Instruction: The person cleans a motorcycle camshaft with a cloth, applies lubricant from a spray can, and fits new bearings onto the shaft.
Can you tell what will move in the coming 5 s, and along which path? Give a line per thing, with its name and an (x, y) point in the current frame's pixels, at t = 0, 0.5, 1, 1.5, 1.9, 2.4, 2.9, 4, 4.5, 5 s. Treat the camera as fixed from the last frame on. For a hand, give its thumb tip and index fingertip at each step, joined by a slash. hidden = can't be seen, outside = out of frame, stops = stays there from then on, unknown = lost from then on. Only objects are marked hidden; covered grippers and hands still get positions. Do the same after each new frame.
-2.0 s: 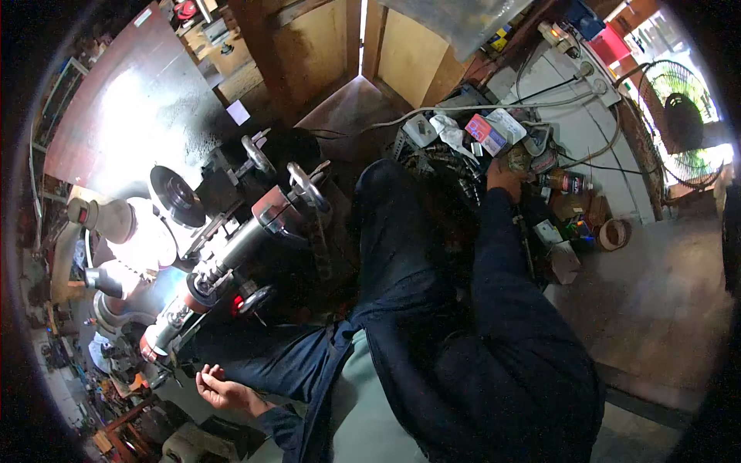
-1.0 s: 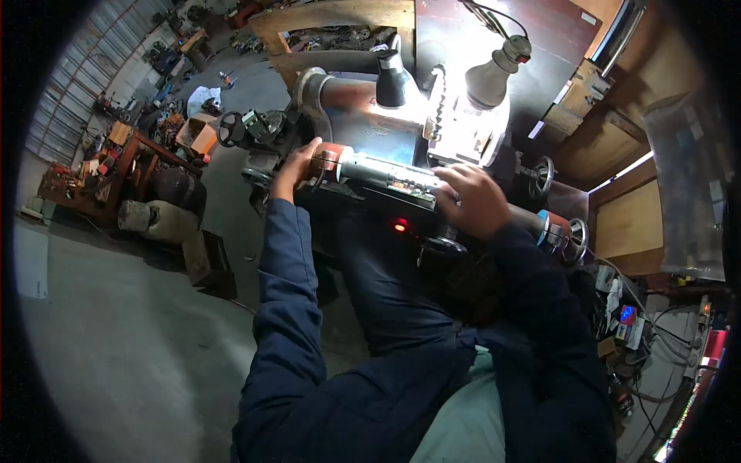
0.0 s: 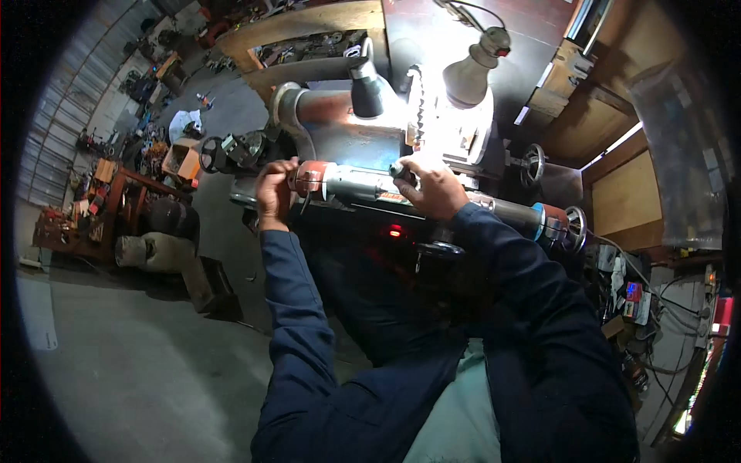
steel camshaft: (402, 172) (467, 180) (425, 187) (434, 217) (441, 244) (482, 285) (517, 256) (516, 283) (538, 293) (547, 286)
small brown cardboard box: (613, 328) (613, 328) (613, 328) (613, 328) (613, 328) (614, 329) (597, 288) (588, 299) (582, 313) (589, 308)
left hand: (284, 168)/(291, 163) (473, 213)/(480, 189) (454, 209)/(463, 188) (441, 209)/(447, 187) (474, 268)/(478, 253) (526, 308)/(525, 305) (567, 287)/(566, 269) (553, 303)/(548, 288) (573, 307)/(577, 287) (563, 308)/(574, 292)
right hand: (407, 180)/(411, 164) (547, 283)/(538, 287) (530, 291)/(531, 286) (573, 297)/(570, 295) (582, 350)/(590, 356) (601, 329)/(606, 339) (572, 301)/(594, 284) (568, 326)/(578, 317) (564, 318)/(570, 305) (562, 320)/(573, 306)

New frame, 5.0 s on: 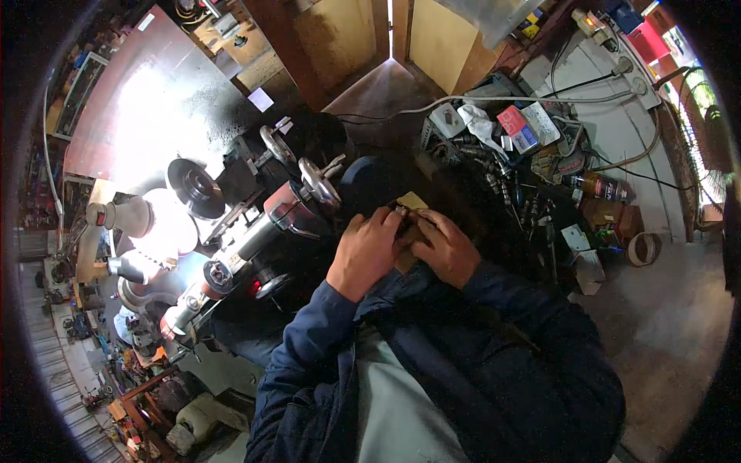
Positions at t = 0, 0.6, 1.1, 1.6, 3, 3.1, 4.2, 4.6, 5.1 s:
small brown cardboard box: (408, 234) (392, 232) (393, 234) (408, 225) (483, 59) outside hidden hidden hidden
translucent plastic sheet cover: (492, 16) (492, 16) (492, 16) (492, 16) hidden hidden (361, 4) outside outside
left hand: (401, 242)/(397, 218) (383, 238)/(378, 200) (384, 248)/(380, 194) (393, 221)/(399, 210) outside outside (361, 45)/(368, 9) (371, 99)/(384, 67) (447, 252)/(451, 227)
right hand: (418, 249)/(418, 225) (420, 245)/(416, 230) (408, 228)/(398, 211) (407, 218)/(409, 198) (501, 92)/(508, 74) (442, 13)/outside (394, 173)/(408, 135) (478, 199)/(484, 191) (501, 188)/(511, 182)

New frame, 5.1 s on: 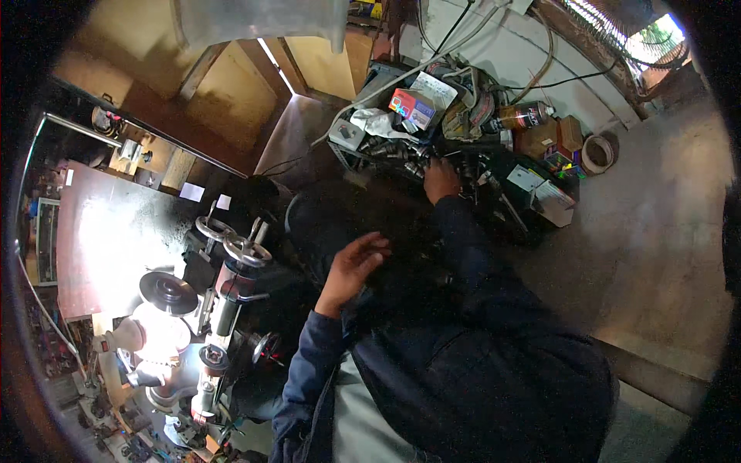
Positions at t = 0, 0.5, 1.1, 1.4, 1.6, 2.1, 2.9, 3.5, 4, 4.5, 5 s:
steel camshaft: (427, 160) (347, 215) (339, 232) (358, 232) (354, 231) (354, 251) (308, 333) (282, 381) outside outside outside
steel camshaft: hidden hidden hidden hidden hidden (464, 168) (437, 182) (286, 350) outside outside hidden
left hand: (382, 260)/(380, 234) (346, 217)/(362, 216) (324, 223)/(346, 234) (347, 229)/(359, 221) (353, 231)/(362, 229) (346, 235)/(363, 246) (335, 305)/(342, 318) (289, 380)/(295, 378) outside outside outside
right hand: (425, 169)/(432, 159) (352, 214)/(349, 205) (460, 174)/(474, 158) (489, 164)/(488, 159) (512, 165)/(506, 160) (463, 168)/(467, 157) (425, 176)/(421, 187) (281, 358)/(295, 352) outside outside (242, 449)/(240, 434)

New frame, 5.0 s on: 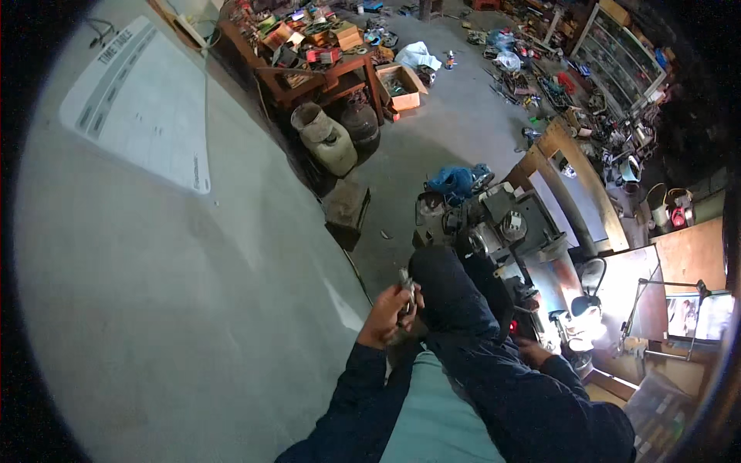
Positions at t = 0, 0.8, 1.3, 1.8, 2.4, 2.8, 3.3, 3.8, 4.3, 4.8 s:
steel camshaft: (406, 295) (354, 91) (426, 45) (463, 35) (463, 35) (483, 48) (502, 62) (512, 65) (517, 60) (517, 60)
left hand: (403, 288)/(415, 289) (356, 86)/(359, 95) (429, 43)/(424, 48) (465, 34)/(459, 37) (464, 34)/(456, 35) (469, 18)/(464, 22) (504, 61)/(500, 62) (513, 62)/(514, 65) (518, 57)/(519, 61) (518, 57)/(518, 60)
right hand: (513, 352)/(511, 336) (446, 255)/(452, 259) (469, 117)/(471, 123) (489, 65)/(493, 76) (502, 53)/(501, 57) (507, 36)/(505, 41) (505, 61)/(502, 65) (500, 90)/(502, 96) (504, 96)/(506, 97) (503, 98)/(504, 98)

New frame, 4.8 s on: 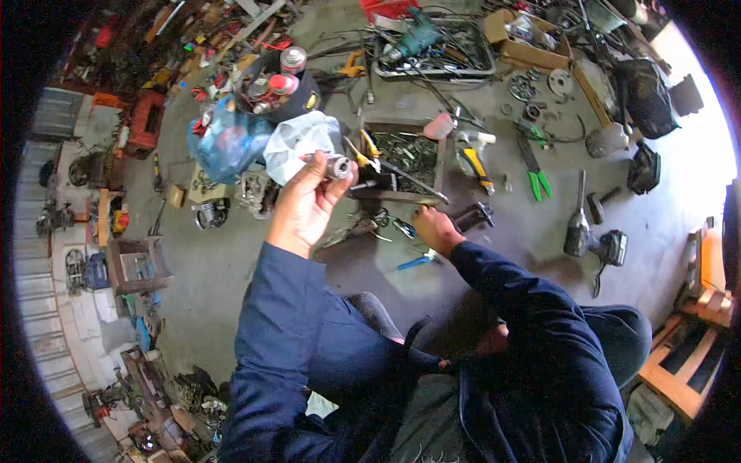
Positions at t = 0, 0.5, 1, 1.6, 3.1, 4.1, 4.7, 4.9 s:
steel camshaft: (335, 167) (337, 174) (337, 165) (336, 163) (325, 179) (326, 173) (330, 174) (341, 166)
thin metal pin: hidden hidden (414, 134) (365, 128) (344, 162) (345, 166) (399, 94) (416, 74)
left hand: (319, 152)/(333, 157) (317, 166)/(332, 167) (331, 171)/(334, 159) (359, 180)/(338, 145) (349, 187)/(322, 161) (338, 178)/(318, 148) (321, 164)/(323, 140) (329, 157)/(336, 135)
right hand: (423, 227)/(423, 222) (450, 160)/(450, 155) (423, 136)/(423, 133) (378, 150)/(377, 132) (352, 174)/(343, 162) (355, 179)/(335, 160) (362, 146)/(358, 116) (426, 94)/(422, 74)

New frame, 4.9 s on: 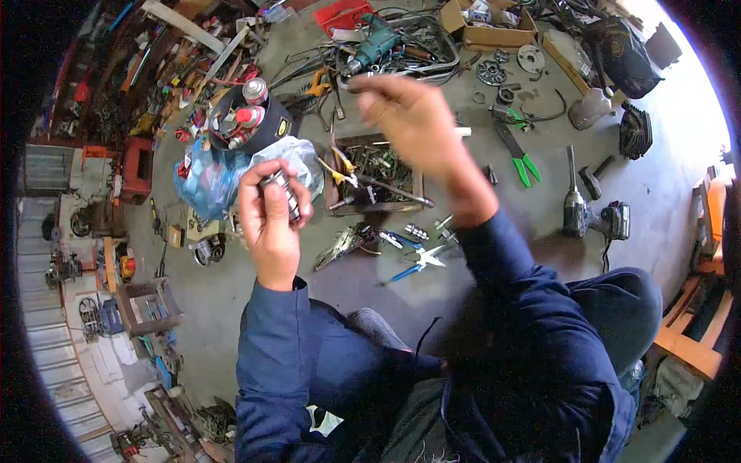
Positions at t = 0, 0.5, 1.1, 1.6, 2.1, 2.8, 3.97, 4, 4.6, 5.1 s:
steel camshaft: (284, 194) (261, 174) (266, 173) (297, 155) (460, 184) stops
long steel socket wrench: (395, 191) (395, 191) (370, 183) (451, 132) (523, 169) (504, 155) (476, 161) (477, 162) (459, 168) (478, 167)
left hand: (268, 189)/(275, 166) (239, 169)/(253, 146) (257, 171)/(266, 157) (307, 162)/(300, 143) (469, 192)/(461, 176) (465, 192)/(456, 180) (473, 190)/(462, 177) stops
right hand: (359, 102)/(353, 82) (440, 148)/(434, 137) (397, 195)/(393, 188) (441, 120)/(430, 133) (530, 174)/(537, 170) (486, 173)/(487, 169) (468, 179)/(467, 175) stops

